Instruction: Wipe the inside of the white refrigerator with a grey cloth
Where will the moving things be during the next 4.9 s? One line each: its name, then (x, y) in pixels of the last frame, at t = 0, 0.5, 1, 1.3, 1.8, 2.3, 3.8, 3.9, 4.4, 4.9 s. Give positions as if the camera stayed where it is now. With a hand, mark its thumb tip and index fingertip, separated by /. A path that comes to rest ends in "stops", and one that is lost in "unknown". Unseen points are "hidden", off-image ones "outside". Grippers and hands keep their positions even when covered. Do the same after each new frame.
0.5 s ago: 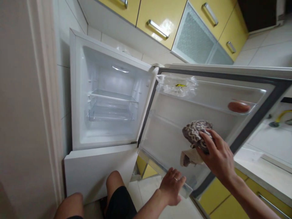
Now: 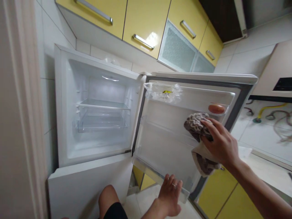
grey patterned cloth: (201, 135) (150, 115) (152, 103) (182, 110) (239, 117) (232, 129) (219, 139) (219, 139) (216, 140) (216, 140)
left hand: (185, 210)/(181, 181) (181, 203)/(180, 180) (182, 209)/(179, 181) (183, 211)/(179, 182) stops
right hand: (201, 132)/(199, 120) (149, 112)/(143, 107) (158, 103)/(151, 95) (189, 112)/(186, 100) (237, 118)/(266, 104) (226, 134)/(255, 125) (216, 144)/(239, 134) (215, 144)/(239, 135) (214, 144)/(235, 135) (214, 145)/(235, 135)

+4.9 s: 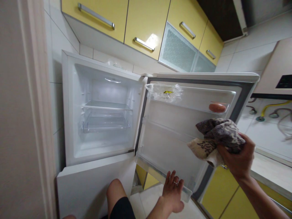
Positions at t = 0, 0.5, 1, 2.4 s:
grey patterned cloth: (218, 139) (193, 141) (132, 125) (233, 178)
right hand: (216, 143)/(236, 134) (191, 146)/(204, 138) (137, 129)/(132, 122) (230, 182)/(244, 177)

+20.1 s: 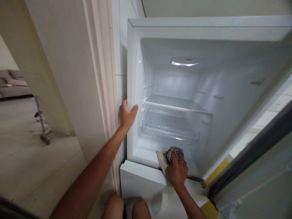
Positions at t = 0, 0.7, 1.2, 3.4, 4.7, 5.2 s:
grey patterned cloth: (171, 158) (146, 151) (143, 145) (156, 121) (151, 109) (167, 109)
right hand: (174, 164)/(173, 153) (146, 157)/(143, 149) (146, 142)/(143, 136) (156, 113)/(152, 115) (151, 101)/(152, 98) (168, 107)/(170, 101)

